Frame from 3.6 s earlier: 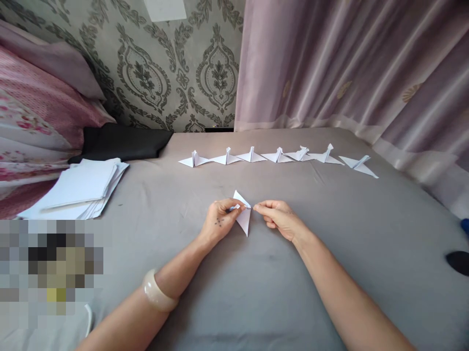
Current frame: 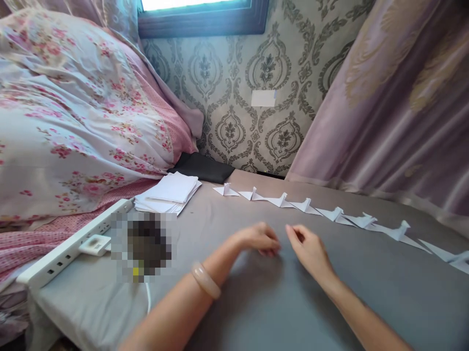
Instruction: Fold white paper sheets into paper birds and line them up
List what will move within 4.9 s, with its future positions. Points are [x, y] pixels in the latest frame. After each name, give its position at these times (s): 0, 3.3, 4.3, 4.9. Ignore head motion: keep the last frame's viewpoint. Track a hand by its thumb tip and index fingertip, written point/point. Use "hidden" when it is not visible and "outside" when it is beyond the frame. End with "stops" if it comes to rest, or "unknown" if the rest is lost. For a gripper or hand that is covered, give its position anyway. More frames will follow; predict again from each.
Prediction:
white square paper sheet: [173, 187] hidden [190, 159] [316, 263]
right hand: [285, 228]/[286, 239] [297, 254]/[296, 262] [299, 254]/[299, 261] [317, 254]/[300, 252]

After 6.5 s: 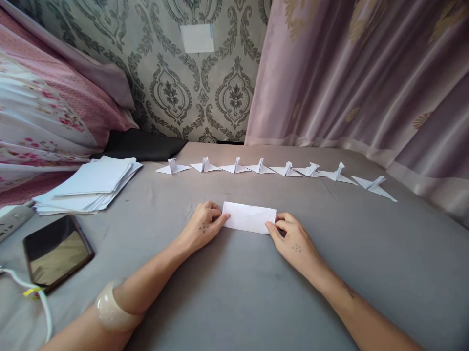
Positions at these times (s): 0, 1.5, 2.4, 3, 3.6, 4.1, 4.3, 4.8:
left hand: [230, 214]/[220, 230] [228, 211]/[222, 222] [228, 213]/[221, 226] [226, 212]/[221, 225] [237, 226]/[241, 222] [251, 246]/[248, 221] [239, 240]/[236, 219] [230, 215]/[223, 206]
right hand: [268, 223]/[269, 237] [265, 217]/[272, 230] [265, 217]/[273, 228] [265, 217]/[274, 229] [265, 221]/[252, 217] [258, 239]/[246, 221] [262, 239]/[252, 223] [273, 226]/[273, 230]

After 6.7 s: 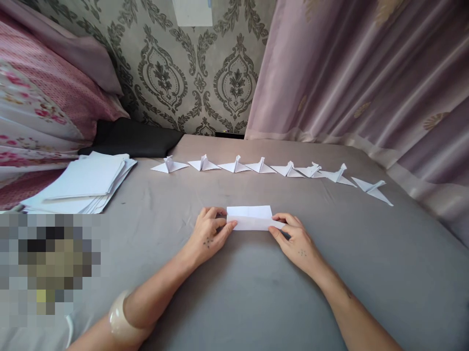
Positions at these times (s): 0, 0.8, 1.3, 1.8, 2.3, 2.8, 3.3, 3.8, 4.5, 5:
white square paper sheet: [251, 218] [249, 217] [248, 218] [249, 218] [249, 218] [249, 219] [251, 217] [246, 217] [229, 216] [230, 215]
left hand: [234, 223]/[229, 235] [231, 219]/[227, 230] [231, 216]/[225, 230] [230, 217]/[229, 218] [237, 250]/[241, 232] [227, 229]/[225, 239] [229, 225]/[229, 221] [230, 230]/[234, 227] [230, 234]/[234, 231] [230, 236]/[237, 232]
right hand: [272, 228]/[268, 231] [267, 219]/[273, 228] [268, 217]/[273, 228] [269, 219]/[268, 220] [250, 249]/[243, 230] [272, 240]/[272, 233] [267, 228]/[273, 224] [260, 220]/[270, 203] [257, 232]/[246, 228] [262, 227]/[250, 220]

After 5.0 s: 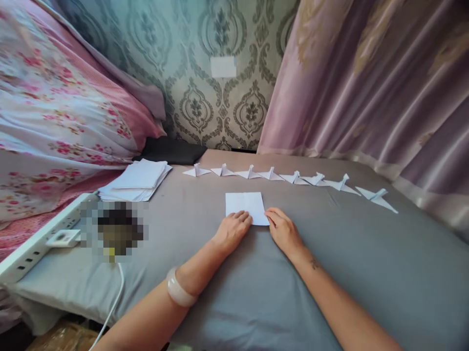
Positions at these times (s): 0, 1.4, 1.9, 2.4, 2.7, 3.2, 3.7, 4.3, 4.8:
left hand: [246, 224]/[251, 223] [258, 221]/[251, 230] stops
right hand: [273, 220]/[262, 215] [279, 231]/[270, 227] [273, 225]/[270, 227] [273, 226]/[269, 227] [272, 224]/[270, 227] [272, 226]/[270, 228] [279, 227]/[277, 228] [274, 224]/[271, 227] [273, 225]/[275, 227]

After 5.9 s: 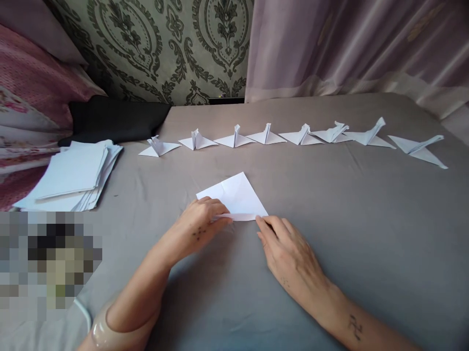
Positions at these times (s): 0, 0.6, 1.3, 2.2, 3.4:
white square paper sheet: [232, 200] [232, 200] [230, 200] [230, 203] [242, 206]
left hand: [232, 217]/[228, 224] [225, 211]/[214, 223] [222, 213]/[213, 222] [232, 211]/[220, 222] [211, 241]/[216, 231]
right hand: [265, 235]/[256, 219] [253, 241]/[252, 218] [252, 241]/[249, 220] [244, 244]/[245, 219] [258, 231]/[251, 232]

